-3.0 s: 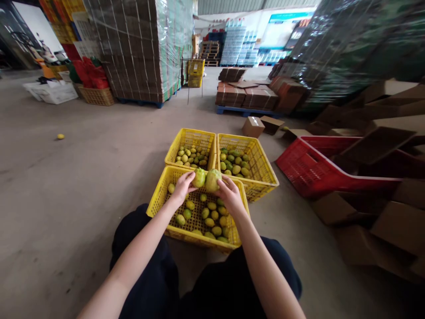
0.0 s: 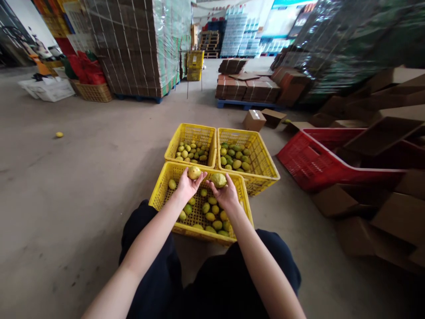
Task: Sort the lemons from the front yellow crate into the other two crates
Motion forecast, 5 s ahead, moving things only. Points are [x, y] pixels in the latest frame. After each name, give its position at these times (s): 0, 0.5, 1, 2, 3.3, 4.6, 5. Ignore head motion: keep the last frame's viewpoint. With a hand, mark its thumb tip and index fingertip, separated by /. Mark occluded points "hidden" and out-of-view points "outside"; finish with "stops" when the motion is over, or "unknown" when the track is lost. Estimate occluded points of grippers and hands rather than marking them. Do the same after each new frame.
yellow-green lemon: [194, 173] [200, 173] [204, 170] [203, 169] [198, 170] [197, 169] [195, 168]
large green lemon: [218, 180] [216, 181] [225, 173] [221, 173] [223, 171] [218, 175] [220, 177]
left hand: [188, 167]/[198, 167] [198, 165]/[200, 165] [210, 177]/[204, 164] [211, 173]/[203, 162] [200, 165]/[202, 164] [194, 162]/[202, 165] [188, 159]/[202, 164]
right hand: [223, 172]/[216, 174] [218, 173]/[215, 175] [216, 176]/[229, 166] [215, 177]/[229, 166] [231, 171]/[222, 170] [223, 169]/[218, 169] [223, 170]/[216, 173]

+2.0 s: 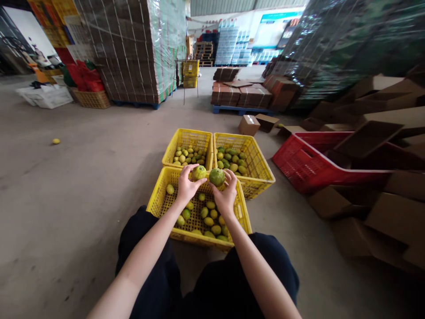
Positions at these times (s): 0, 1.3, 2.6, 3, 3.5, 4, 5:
yellow-green lemon: [199, 173] [195, 174] [193, 173] [191, 172] [200, 243] hidden hidden
large green lemon: [217, 177] [219, 175] [215, 179] [216, 181] [235, 178] [228, 178] hidden
left hand: [207, 177]/[199, 166] [197, 170]/[199, 169] [190, 167]/[199, 169] [184, 164]/[199, 168] [213, 235]/[207, 233] [196, 182]/[195, 183] [170, 199]/[170, 193]
right hand: [211, 181]/[225, 170] [226, 174]/[218, 174] [218, 173]/[214, 173] [219, 174]/[212, 177] [243, 173]/[234, 173] [233, 174]/[225, 176] [251, 179]/[243, 176]

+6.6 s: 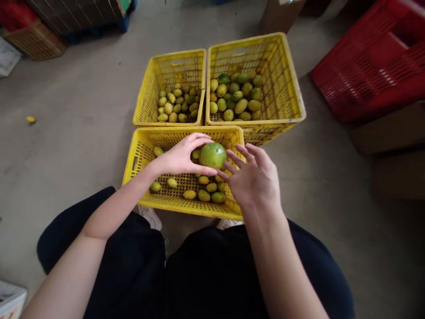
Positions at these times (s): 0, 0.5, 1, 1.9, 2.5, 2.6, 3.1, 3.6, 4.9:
glossy green lemon with a pale side: [212, 156] [242, 164] [259, 167] [195, 175] [163, 189] [167, 181] [183, 149] [176, 147] [170, 134]
large yellow lemon with a green patch: [204, 195] [204, 195] [191, 188] [142, 160] [121, 185] [126, 177] [143, 150] [139, 151] [123, 140]
right hand: [245, 144]/[240, 147] [254, 150]/[247, 150] [274, 150]/[266, 150] [195, 156]/[190, 156] [154, 166]/[156, 176] [158, 160]/[159, 168] [186, 138]/[178, 139] [177, 136]/[177, 138] [153, 146]/[179, 128]

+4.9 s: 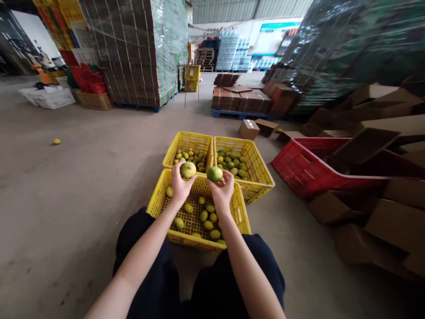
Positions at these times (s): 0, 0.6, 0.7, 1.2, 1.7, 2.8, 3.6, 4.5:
glossy green lemon with a pale side: [214, 174] [209, 174] [209, 176] [199, 176] hidden [195, 173] stops
large yellow lemon with a green patch: [188, 170] [189, 171] [188, 172] [188, 180] [194, 180] [212, 174] [213, 177] [216, 175]
left hand: [196, 174]/[186, 164] [183, 162]/[193, 167] [182, 163]/[192, 168] [181, 169]/[191, 171] [187, 170]/[195, 172] [201, 178]/[196, 169] [186, 163]/[193, 168] [204, 180]/[191, 166]
right hand: [206, 177]/[220, 172] [216, 172]/[209, 174] [216, 172]/[206, 174] [199, 177]/[203, 176] [187, 185]/[196, 174] [208, 180]/[217, 168] [215, 171]/[212, 174] [208, 178]/[224, 172]

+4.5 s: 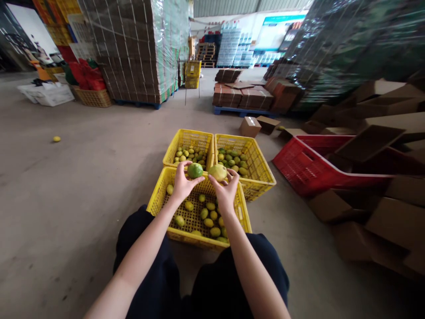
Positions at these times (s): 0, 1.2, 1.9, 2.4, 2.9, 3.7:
large yellow lemon with a green patch: [218, 173] [212, 171] [214, 173] [209, 173] [213, 179] [223, 181]
left hand: [205, 179]/[192, 164] [202, 173]/[197, 165] [194, 165]/[193, 165] [199, 169]/[196, 164] [204, 175]/[201, 171] [183, 166]/[195, 166]
right hand: [210, 176]/[226, 170] [219, 172]/[219, 167] [217, 172]/[215, 170] [217, 172]/[215, 170] [211, 173]/[215, 174] [231, 173]/[220, 170]

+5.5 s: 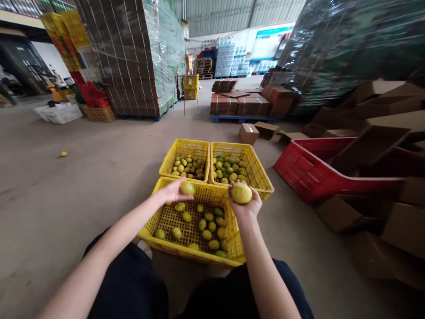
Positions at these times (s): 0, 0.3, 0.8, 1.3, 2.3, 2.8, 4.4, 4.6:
large yellow lemon with a green patch: [241, 193] [239, 195] [206, 253] [220, 160] hidden hidden hidden hidden
dull yellow-green lemon: [180, 206] [180, 206] [180, 206] [180, 206] [180, 206] [183, 206] [228, 202] [232, 199]
bright yellow lemon: [193, 246] [193, 246] [193, 246] [193, 246] [193, 246] [193, 246] [201, 213] [194, 187]
right hand: [247, 188]/[246, 183] [244, 190]/[241, 184] [204, 236]/[200, 241] [235, 175]/[230, 171] [235, 206]/[235, 205] [238, 203]/[237, 205] [233, 191]/[226, 196] [237, 186]/[227, 192]

